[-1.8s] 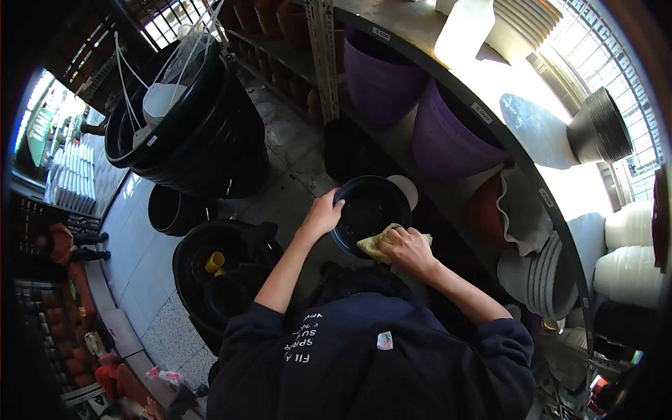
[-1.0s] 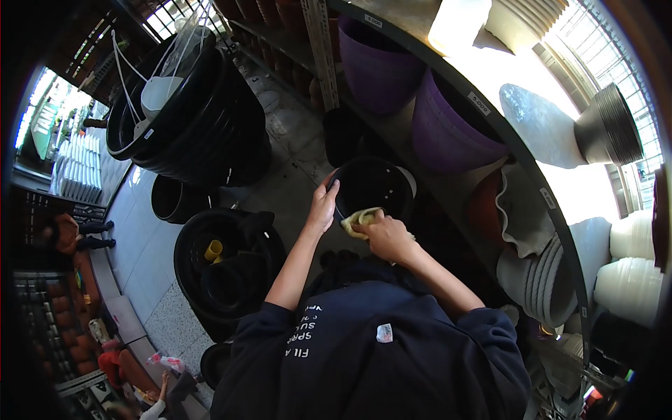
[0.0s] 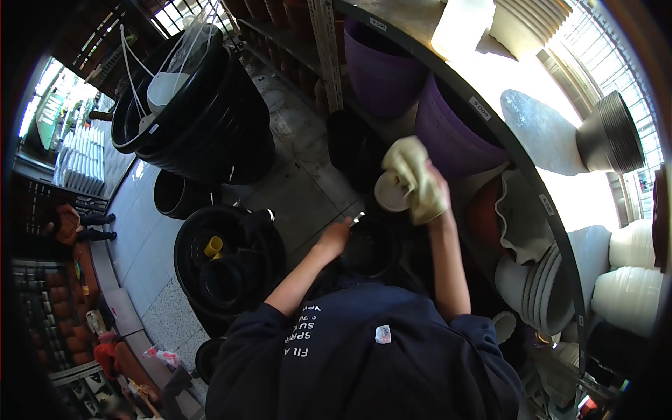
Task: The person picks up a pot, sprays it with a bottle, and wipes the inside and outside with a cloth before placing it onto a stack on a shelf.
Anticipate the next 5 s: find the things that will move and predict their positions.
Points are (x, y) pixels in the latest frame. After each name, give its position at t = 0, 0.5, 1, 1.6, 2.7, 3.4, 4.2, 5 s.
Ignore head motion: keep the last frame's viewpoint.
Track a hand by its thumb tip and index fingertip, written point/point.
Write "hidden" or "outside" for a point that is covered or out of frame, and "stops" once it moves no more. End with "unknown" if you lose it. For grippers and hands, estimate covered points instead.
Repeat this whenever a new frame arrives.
black plastic pot: (370, 247) (370, 213) (370, 193) (382, 206) (374, 192) (386, 197) (361, 193) (329, 154)
yellow cloth: (414, 175) (394, 184) (362, 212) (368, 213) (393, 172) (403, 154) (423, 181) (380, 204)
left hand: (343, 232)/(347, 221) (359, 177)/(364, 170) (348, 165)/(357, 155) (371, 168)/(374, 163) (352, 158)/(349, 186) (359, 174)/(357, 202) (341, 181)/(358, 187) (290, 141)/(315, 141)
right hand: (429, 159)/(407, 161) (401, 201)/(397, 195) (372, 224)/(368, 218) (363, 227)/(367, 221) (391, 195)/(394, 174) (403, 160)/(404, 154) (420, 178)/(420, 179) (380, 221)/(379, 203)

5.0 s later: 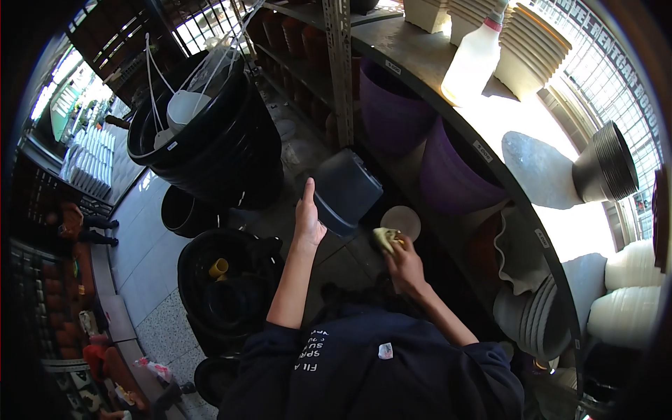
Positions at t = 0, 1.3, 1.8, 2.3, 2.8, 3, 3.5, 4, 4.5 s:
black plastic pot: (344, 191) (369, 193) (405, 197) (406, 237) (376, 208) (384, 218) (403, 232) (391, 235) (409, 229)
yellow cloth: (387, 239) (436, 206) (471, 203) (441, 210) (413, 216) (428, 204) (446, 219) (448, 227) (389, 209)
left hand: (310, 177)/(332, 178) (347, 192)/(351, 192) (378, 222)/(381, 200) (387, 271)/(386, 254) (398, 238)/(392, 226) (407, 252)/(397, 247) (388, 279)/(382, 251) (359, 225)/(351, 203) (374, 223)/(374, 206)
right hand: (387, 255)/(387, 238) (415, 218)/(430, 209) (438, 222)/(450, 206) (442, 206)/(431, 207) (400, 239)/(411, 212) (427, 214)/(429, 199) (441, 227)/(436, 222) (443, 222)/(444, 219) (388, 223)/(393, 205)

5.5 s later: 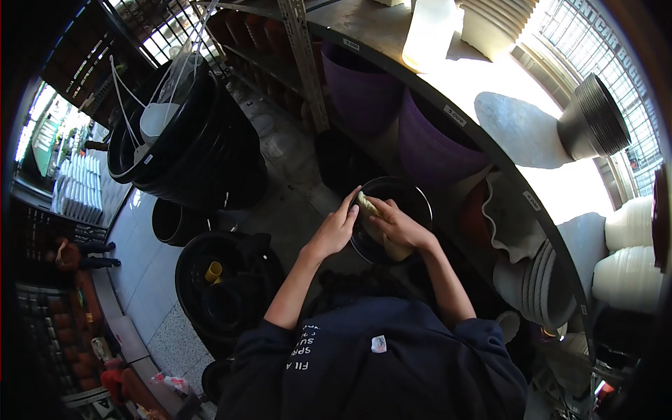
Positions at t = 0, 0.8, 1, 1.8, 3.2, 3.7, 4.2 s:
black plastic pot: (391, 219) (390, 237) (378, 222) (385, 224) (355, 239) (358, 209) (343, 186)
yellow cloth: (376, 215) (372, 268) (399, 239) (413, 233) (421, 255) (427, 200) (374, 194)
left hand: (356, 206)/(357, 188) (369, 210)/(374, 202) (358, 200)/(360, 188) (369, 194)/(371, 186) (323, 198)/(340, 205) (326, 185)/(320, 213) (353, 184)/(349, 200)
right hand: (372, 220)/(366, 197) (382, 269)/(366, 268) (398, 261)/(392, 259) (386, 232)/(389, 224) (403, 269)/(394, 253) (438, 188)/(429, 186) (367, 211)/(368, 191)

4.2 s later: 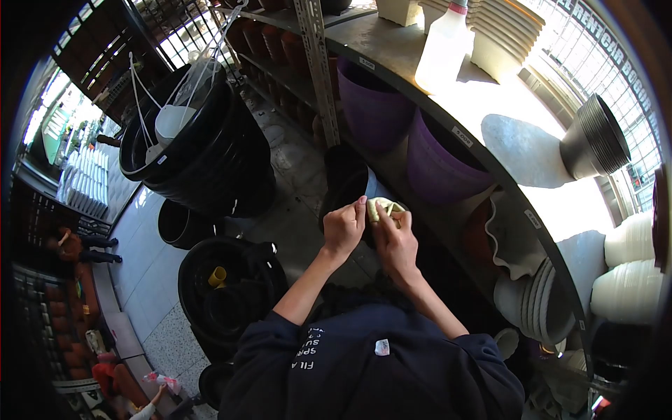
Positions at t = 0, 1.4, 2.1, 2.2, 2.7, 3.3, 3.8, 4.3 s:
black plastic pot: (355, 199) (373, 203) (356, 206) (358, 206) (416, 221) (632, 154) (622, 125) (610, 130)
yellow cloth: (382, 209) (423, 210) (486, 91) (480, 98) (495, 125) stops
left hand: (365, 198)/(359, 213) (363, 219)/(351, 212) (323, 219)/(321, 204) (323, 221)/(322, 206) (378, 207)/(379, 195) (615, 135)/(621, 106) (612, 96)/(606, 97) (608, 164)/(601, 162)
right hand: (376, 225)/(378, 206) (414, 211)/(413, 195) (483, 114)/(493, 91) (482, 114)/(488, 92) (462, 244)/(470, 232) (641, 209)/(651, 201) (643, 160)/(639, 157) (612, 208)/(615, 200)

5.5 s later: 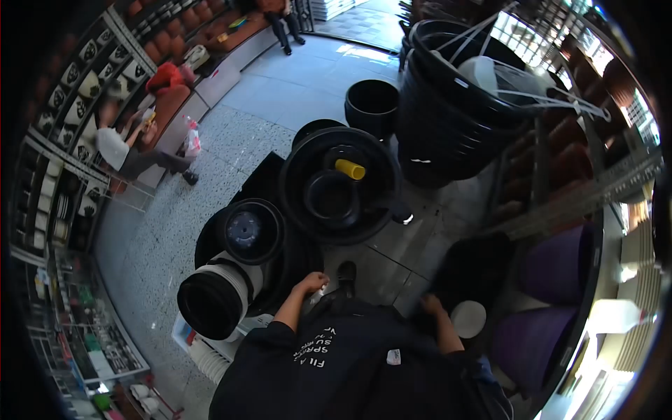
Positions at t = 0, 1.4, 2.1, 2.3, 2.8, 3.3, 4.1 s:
black plastic pot: (252, 230) (357, 184) (480, 301) (494, 329) (513, 317) (503, 282) (560, 252)
white spray bottle with pink collar: (614, 315) (614, 315) (614, 315) (614, 315) (614, 315) (618, 321) (482, 363)
left hand: (328, 280)/(328, 282) (333, 186)/(323, 186) (462, 278)/(462, 283) (480, 304)/(477, 310) (497, 302)/(494, 302) (489, 270)/(480, 266) (532, 268)/(536, 217)
right hand: (417, 299)/(421, 301) (381, 200)/(388, 193) (478, 336)/(485, 337) (488, 362)/(495, 363) (615, 335)/(625, 351) unknown

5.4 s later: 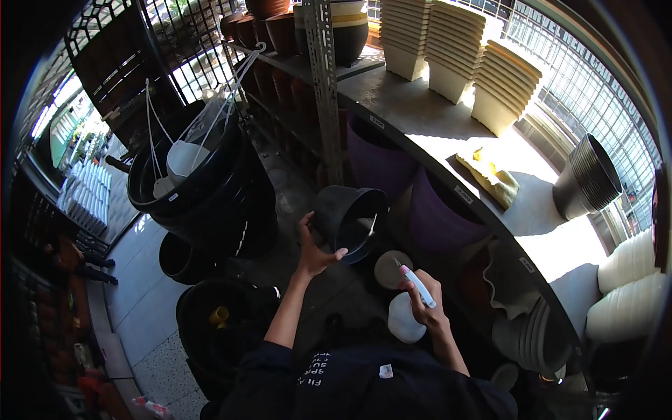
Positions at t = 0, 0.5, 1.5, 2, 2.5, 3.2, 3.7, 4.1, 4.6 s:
yellow cloth: (488, 177) (488, 177) (488, 177) (479, 175) (412, 292) (415, 277) (392, 299) (424, 259) (393, 298)
black plastic pot: (351, 222) (343, 242) (351, 244) (374, 234) (409, 264) (403, 257) (408, 259) (396, 249) (399, 257)
white spray bottle with pink collar: (408, 311) (415, 256) (447, 112) stops
left hand: (346, 249)/(314, 212) (323, 254)/(328, 250) (319, 250)/(339, 251) (340, 246)/(350, 239) (386, 283)/(386, 239) (380, 271)/(379, 231) (394, 279)/(390, 238) (384, 267)/(371, 226) (391, 273)/(374, 241)
right hand: (407, 282)/(404, 285) (449, 219)/(442, 203) (456, 117)/(481, 98) (482, 181)/(486, 171) (378, 274)/(382, 264) (401, 277)/(400, 262) (395, 263)/(382, 264) (425, 272)/(423, 262) (392, 271)/(382, 272)

